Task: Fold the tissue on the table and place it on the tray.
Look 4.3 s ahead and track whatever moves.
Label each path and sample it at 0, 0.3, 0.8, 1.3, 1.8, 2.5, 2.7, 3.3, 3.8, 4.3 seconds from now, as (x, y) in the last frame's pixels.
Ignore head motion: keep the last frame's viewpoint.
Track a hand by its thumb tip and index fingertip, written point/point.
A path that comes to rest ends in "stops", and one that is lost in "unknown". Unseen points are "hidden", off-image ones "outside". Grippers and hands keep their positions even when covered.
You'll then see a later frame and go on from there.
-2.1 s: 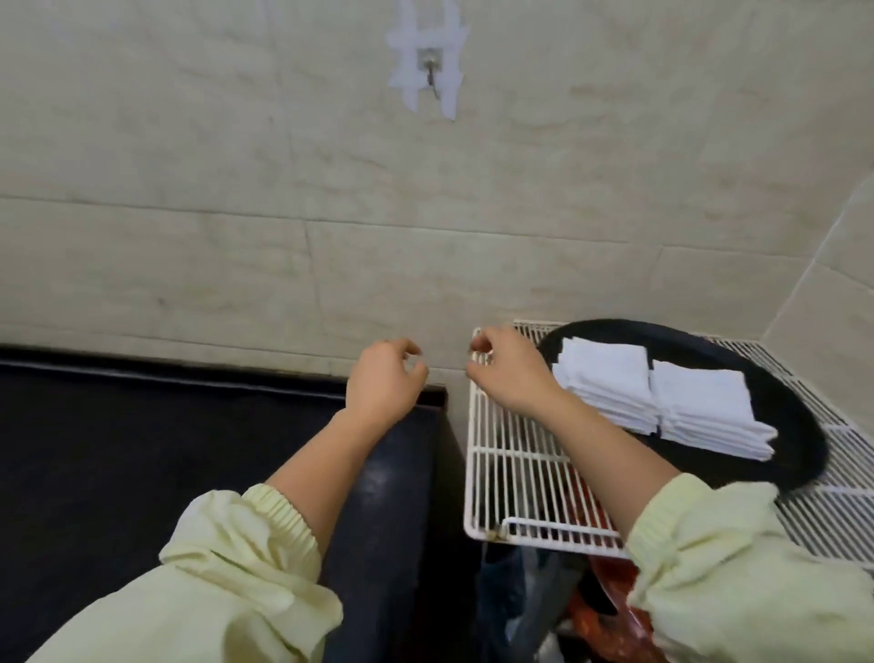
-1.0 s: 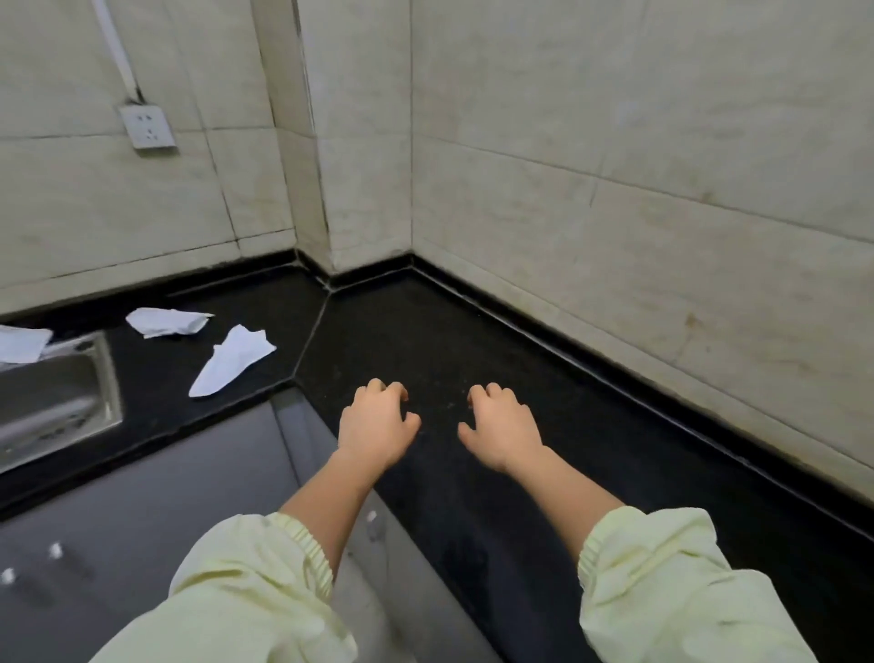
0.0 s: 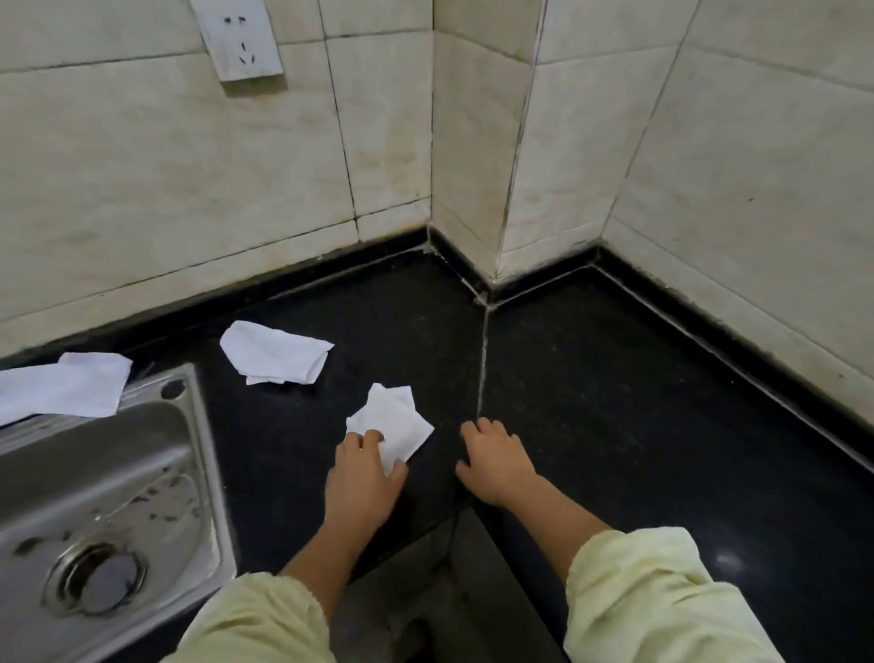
white cloth tissue: (391, 422) (382, 429) (388, 424) (415, 430) (495, 401) (617, 356) (650, 339) (608, 461) (605, 458) (600, 455)
left hand: (399, 454)/(381, 435) (403, 479)/(385, 448) (374, 456)/(377, 450) (416, 396)/(431, 402) (483, 373)/(495, 371) (561, 298)/(576, 300) (581, 298)/(599, 298) (541, 450)/(538, 460) (546, 419)/(554, 421) (548, 402)/(546, 392)
right hand: (458, 456)/(464, 426) (427, 443)/(416, 411) (423, 434)/(429, 427) (437, 411)/(439, 399) (561, 381)/(570, 388) (712, 350)/(728, 351) (750, 352)/(760, 349) (703, 520)/(696, 516) (685, 472)/(688, 474) (682, 453)/(685, 466)

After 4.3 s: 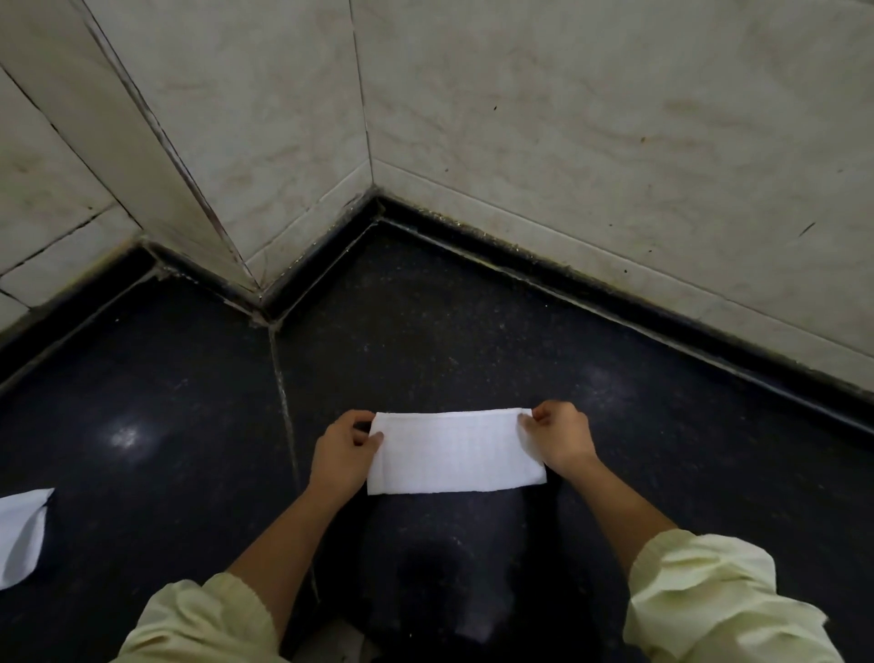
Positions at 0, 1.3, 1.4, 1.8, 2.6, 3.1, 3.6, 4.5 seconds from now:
white cloth tissue: (455, 451) (452, 454) (451, 453) (451, 455) (433, 456) (400, 452) (403, 444) (410, 458)
left hand: (377, 430)/(373, 415) (386, 485)/(359, 445) (386, 486)/(355, 444) (387, 485)/(355, 443) (367, 474)/(374, 453) (366, 478)/(373, 446) (361, 457)/(375, 452) (375, 480)/(363, 447)
right hand: (526, 415)/(532, 430) (527, 470)/(555, 464) (528, 469)/(553, 464) (531, 474)/(542, 485) (491, 451)/(498, 458) (411, 457)/(411, 455) (387, 471)/(384, 470) (432, 451)/(438, 450)

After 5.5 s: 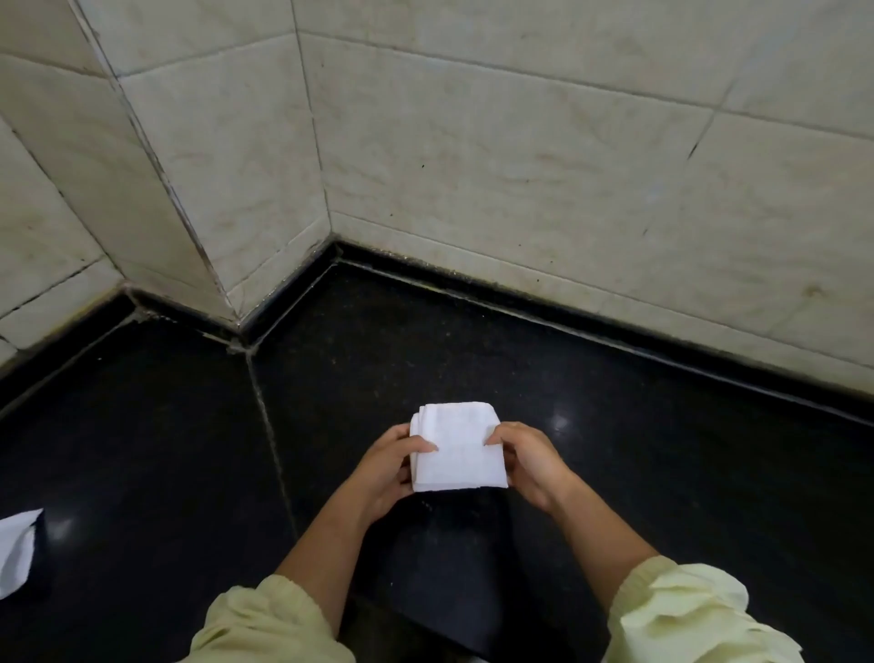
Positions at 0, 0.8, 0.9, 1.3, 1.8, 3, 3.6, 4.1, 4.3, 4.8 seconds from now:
white cloth tissue: (457, 446) outside outside outside outside hidden hidden hidden hidden hidden
left hand: (437, 448)/(433, 429) (771, 559)/(763, 515) (866, 606)/(850, 556) outside outside outside outside outside outside outside
right hand: (486, 445)/(482, 436) (861, 616)/(854, 578) outside outside outside outside outside outside outside outside

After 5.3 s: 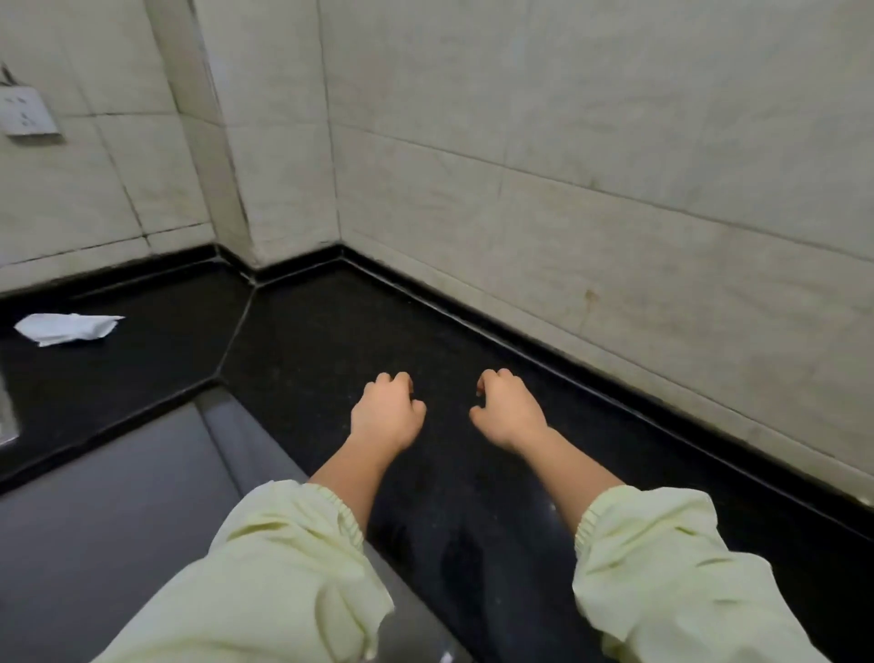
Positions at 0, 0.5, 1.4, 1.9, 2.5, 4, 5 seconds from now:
white cloth tissue: (67, 327) (67, 327) (67, 327) (72, 327) (78, 342) (181, 237) (206, 315)
left hand: (415, 395)/(408, 385) (255, 327)/(244, 319) (81, 308)/(71, 306) (49, 310)/(59, 301) (55, 316)/(60, 307) (136, 218)/(139, 224) (162, 305)/(158, 311)
right hand: (476, 404)/(480, 387) (304, 328)/(311, 311) (138, 302)/(147, 291) (96, 308)/(112, 311) (103, 312)/(115, 310) (225, 228)/(224, 224) (246, 299)/(244, 298)

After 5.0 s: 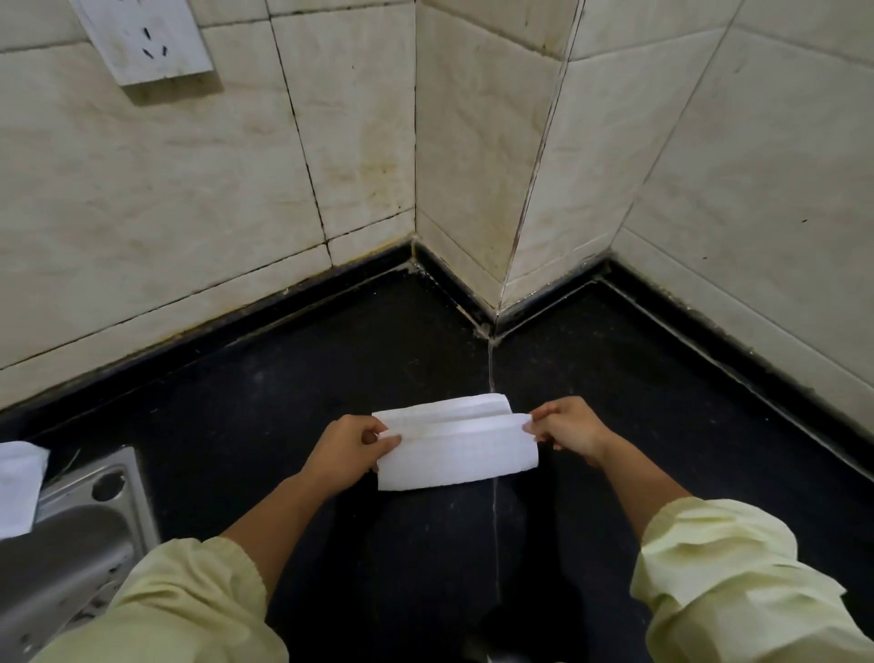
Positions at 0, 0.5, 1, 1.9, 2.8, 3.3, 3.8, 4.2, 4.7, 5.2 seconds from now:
white cloth tissue: (455, 443) (448, 428) (447, 427) (443, 431) (400, 433) (400, 432) (403, 436) (402, 438) (408, 431) (485, 469)
left hand: (398, 437)/(391, 446) (381, 410)/(382, 419) (380, 412)/(360, 403) (391, 456)/(377, 426) (382, 459)/(375, 433) (366, 461)/(376, 434) (384, 449)/(369, 428) (377, 458)/(369, 430) (397, 451)/(406, 442) (459, 470)/(464, 445)
right hand: (529, 428)/(526, 427) (507, 397)/(508, 404) (507, 397)/(518, 400) (501, 426)/(509, 429) (395, 441)/(395, 436) (393, 451)/(389, 450) (457, 421)/(455, 422) (429, 435)/(431, 432) (431, 420)/(414, 419) (517, 469)/(509, 455)

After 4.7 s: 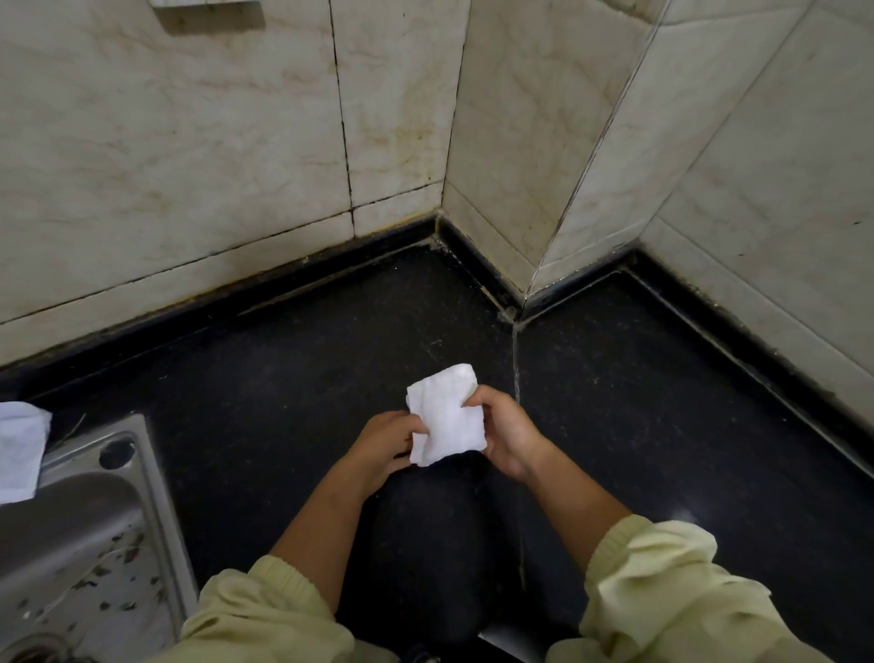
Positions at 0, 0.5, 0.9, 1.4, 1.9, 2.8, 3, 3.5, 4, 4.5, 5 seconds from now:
white cloth tissue: (445, 414) (525, 455) (681, 576) outside hidden hidden hidden hidden hidden hidden hidden
left hand: (426, 434)/(434, 425) (493, 457)/(497, 431) (632, 555)/(640, 522) outside unknown
right hand: (464, 404)/(444, 402) (553, 459)/(542, 444) (707, 598)/(709, 579) outside unknown

